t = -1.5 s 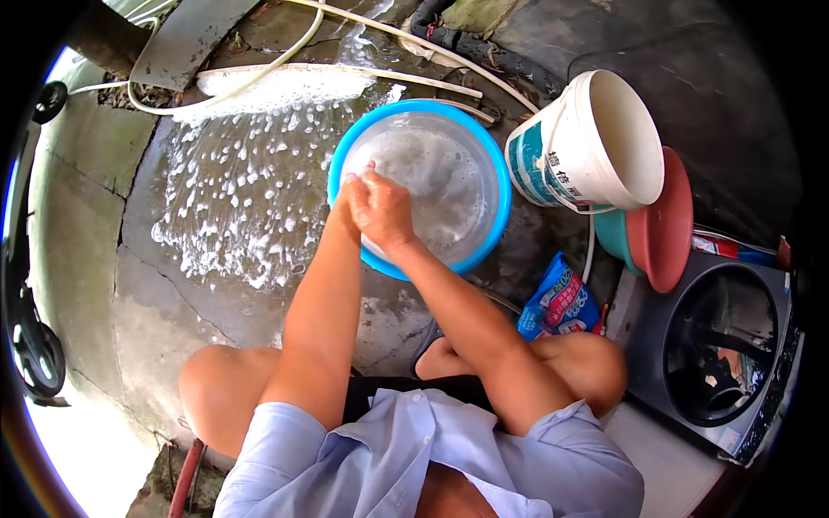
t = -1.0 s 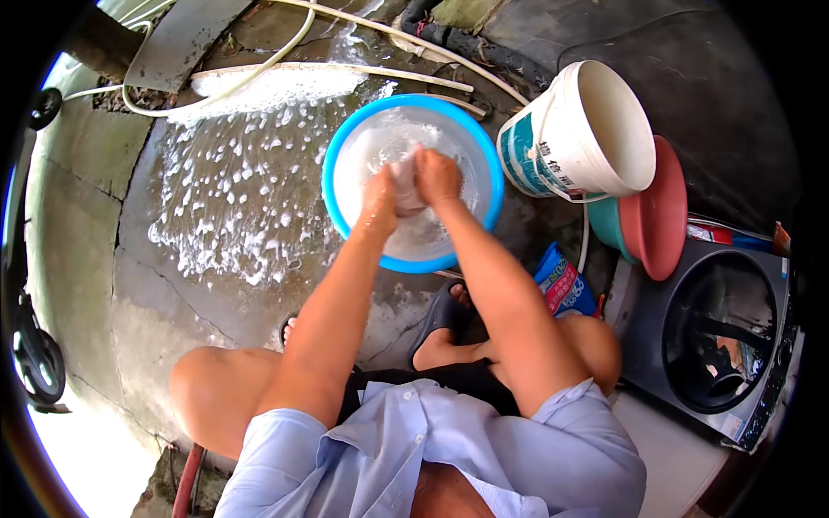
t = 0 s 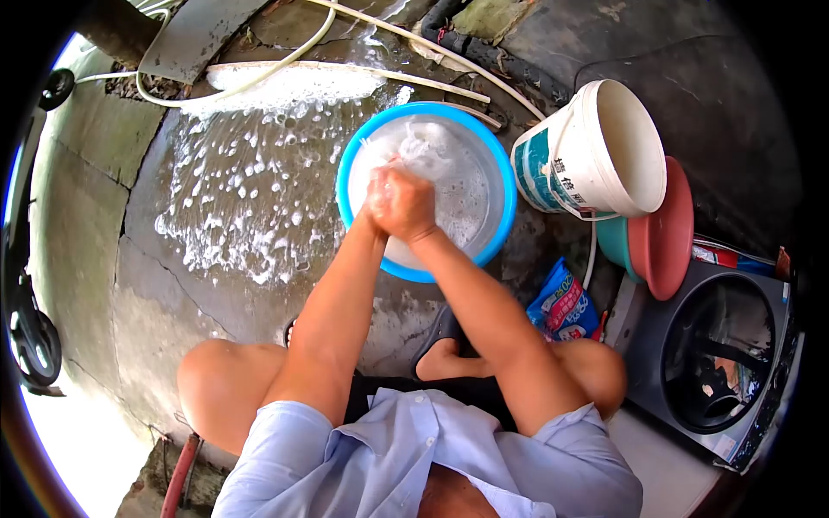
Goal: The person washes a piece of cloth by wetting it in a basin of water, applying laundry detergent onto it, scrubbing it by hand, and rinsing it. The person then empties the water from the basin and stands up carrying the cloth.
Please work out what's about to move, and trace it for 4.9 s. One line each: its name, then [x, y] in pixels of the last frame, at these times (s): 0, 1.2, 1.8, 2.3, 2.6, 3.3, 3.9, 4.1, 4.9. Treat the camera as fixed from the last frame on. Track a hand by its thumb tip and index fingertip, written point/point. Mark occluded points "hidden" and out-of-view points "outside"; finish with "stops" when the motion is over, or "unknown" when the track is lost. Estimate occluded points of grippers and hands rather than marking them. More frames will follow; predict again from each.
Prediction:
pale pink ribbed cloth: [395, 168] [386, 175] [408, 215] [408, 173] [416, 200] [384, 178] [413, 199] [409, 201] [420, 206]
left hand: [389, 162]/[413, 167] [383, 171]/[402, 172] [403, 189]/[385, 194] [370, 170]/[396, 168] [395, 189]/[397, 184] [372, 171]/[396, 171] [409, 195]/[377, 186] [401, 181]/[378, 188] [402, 189]/[406, 192]
right hand: [378, 177]/[382, 179] [371, 184]/[383, 195] [404, 203]/[426, 197] [361, 185]/[372, 192] [430, 167]/[459, 153] [349, 187]/[365, 200] [426, 179]/[456, 157] [403, 194]/[418, 191] [429, 176]/[442, 174]

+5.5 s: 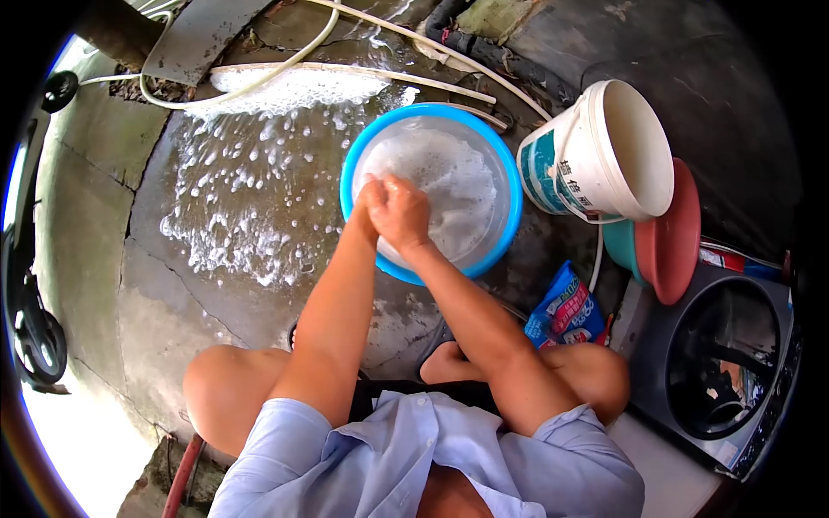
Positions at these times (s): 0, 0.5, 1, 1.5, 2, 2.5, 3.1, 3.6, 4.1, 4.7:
pale pink ribbed cloth: [385, 181] [430, 200] [413, 215] [393, 182] [422, 212] [391, 188] [419, 214] [386, 181] [408, 206] [399, 200]
left hand: [379, 169]/[400, 177] [410, 171]/[419, 181] [404, 203]/[381, 194] [369, 178]/[397, 183] [391, 185]/[386, 191] [378, 170]/[401, 177] [403, 193]/[397, 187] [384, 172]/[405, 179] [399, 186]/[407, 187] [400, 180]/[407, 190]
right hand: [372, 181]/[385, 196] [429, 171]/[439, 175] [418, 195]/[435, 181] [348, 196]/[367, 208] [444, 179]/[467, 169] [369, 195]/[379, 199] [436, 181]/[453, 174] [378, 180]/[384, 186] [420, 174]/[434, 175] [403, 182]/[411, 195]

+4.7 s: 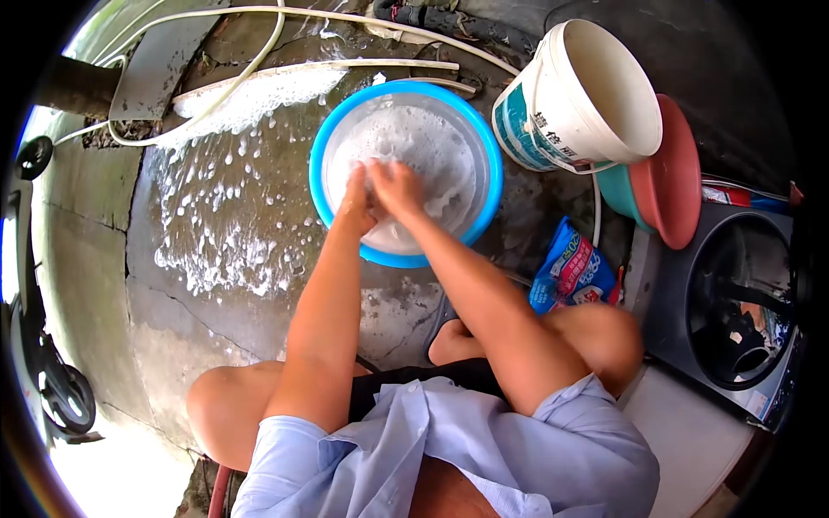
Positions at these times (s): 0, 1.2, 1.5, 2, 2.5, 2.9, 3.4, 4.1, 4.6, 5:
pale pink ribbed cloth: [372, 185] [378, 178] [365, 165] [394, 185] [354, 164] [356, 161] [404, 162] [420, 142] [429, 89] [417, 124]
left hand: [369, 165]/[380, 173] [366, 159]/[376, 162] [340, 163]/[364, 160] [377, 182]/[360, 173] [336, 159]/[368, 153] [354, 150]/[373, 146] [351, 164]/[329, 144] [386, 129]/[391, 106] [395, 67]/[378, 8] [376, 90]/[376, 78]
right hand: [371, 167]/[383, 178] [369, 166]/[378, 167] [311, 182]/[330, 194] [402, 159]/[424, 148] [336, 172]/[344, 167] [345, 167]/[352, 172] [455, 171]/[446, 137] [485, 135]/[475, 112] [517, 46]/[504, 28] [477, 106]/[477, 85]

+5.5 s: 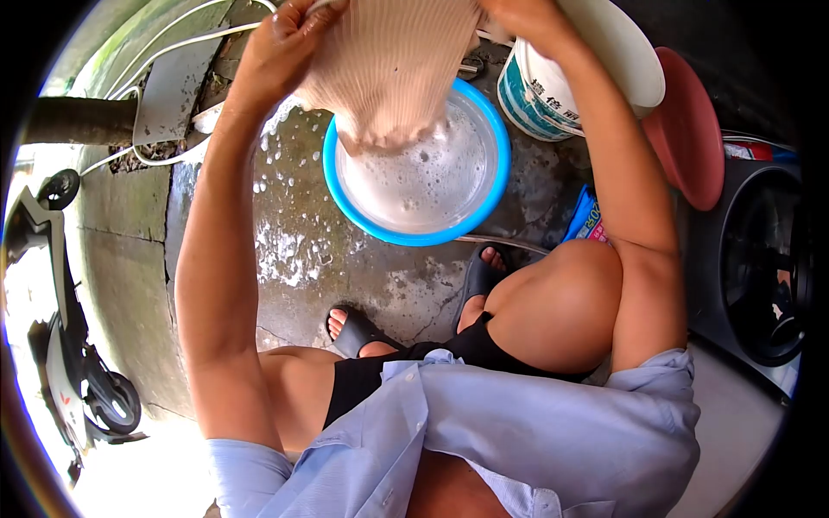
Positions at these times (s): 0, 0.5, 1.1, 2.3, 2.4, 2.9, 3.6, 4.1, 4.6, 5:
pale pink ribbed cloth: [389, 67] [419, 129] [414, 159] [419, 168] [413, 166] [375, 79] [411, 155] [350, 152] [377, 146] [390, 167]
left hand: [336, 6]/[330, 15] [386, 144]/[403, 136] [370, 165]/[379, 160] [398, 186]/[394, 186] [387, 147]/[385, 150] [161, 15]/outside [382, 145]/[358, 141] [357, 129]/[376, 142] [375, 123]/[391, 128] [381, 140]/[392, 142]
right hand: outside/[476, 4] [470, 124]/[449, 123] [465, 144]/[453, 144] [466, 185]/[455, 186] [464, 161]/[448, 156] outside [428, 144]/[453, 130] [331, 157]/[344, 153] [385, 132]/[393, 141] [400, 136]/[409, 138]

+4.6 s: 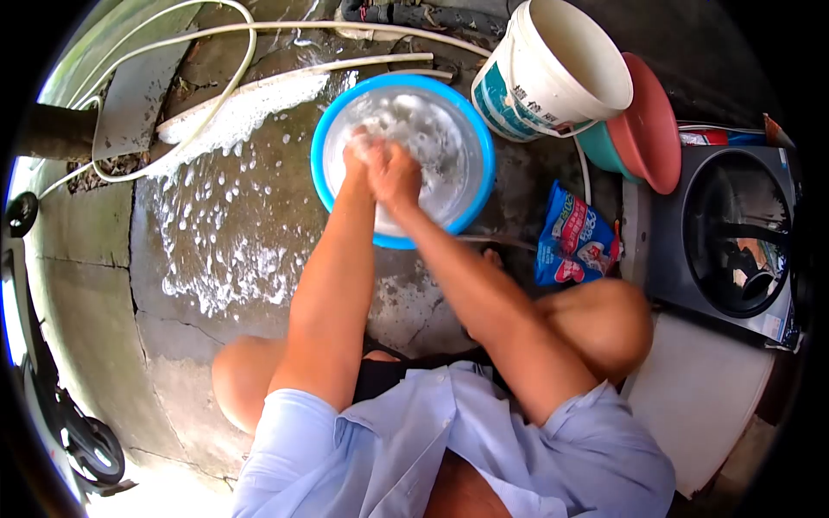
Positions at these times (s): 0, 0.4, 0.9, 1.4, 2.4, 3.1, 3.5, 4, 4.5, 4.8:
pale pink ribbed cloth: [372, 149] [384, 170] [384, 172] [388, 156] [389, 188] [374, 150] [403, 180] [366, 164] [366, 158] [397, 175]
left hand: [365, 126]/[382, 131] [376, 143]/[385, 145] [365, 156]/[381, 171] [387, 145]/[396, 147] [370, 161]/[375, 181] [374, 140]/[395, 143] [374, 167]/[371, 168] [351, 159]/[381, 153] [373, 145]/[397, 138] [378, 166]/[379, 166]
right hand: [386, 133]/[390, 144] [394, 139]/[401, 142] [378, 170]/[388, 166] [398, 138]/[397, 156] [393, 160]/[413, 144] [378, 154]/[381, 160] [417, 131]/[433, 125] [351, 163]/[365, 172] [394, 131]/[393, 147] [409, 134]/[425, 125]

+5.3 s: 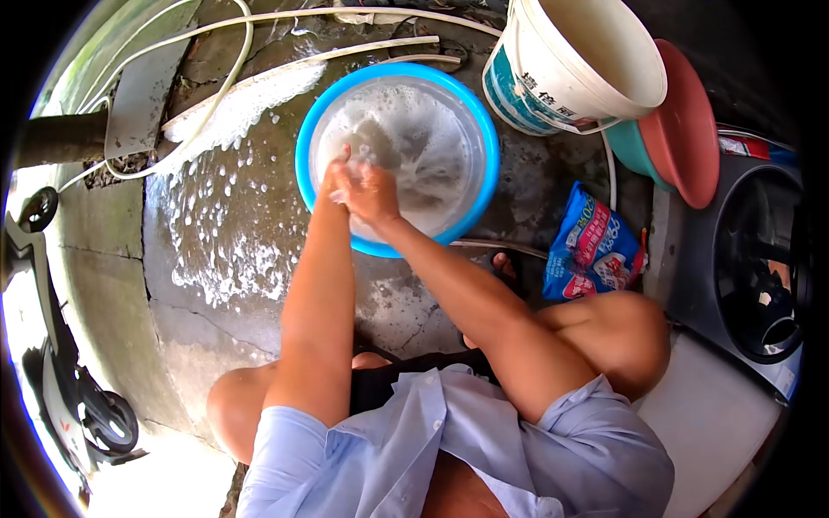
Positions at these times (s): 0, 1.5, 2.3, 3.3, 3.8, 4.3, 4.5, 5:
pale pink ribbed cloth: [359, 164] [357, 161] [352, 153] [375, 162] [391, 163] [376, 179] [375, 175] [372, 165]
left hand: [344, 144]/[375, 150] [348, 140]/[369, 145] [353, 144]/[376, 142] [370, 139]/[389, 134] [363, 159]/[375, 158] [360, 152]/[382, 163] [333, 155]/[365, 145] [363, 147]/[385, 142]
right hand: [339, 172]/[352, 179] [338, 165]/[357, 175] [366, 141]/[371, 152] [371, 142]/[372, 153] [399, 122]/[426, 106] [369, 165]/[384, 168] [314, 192]/[334, 202] [381, 137]/[384, 148]

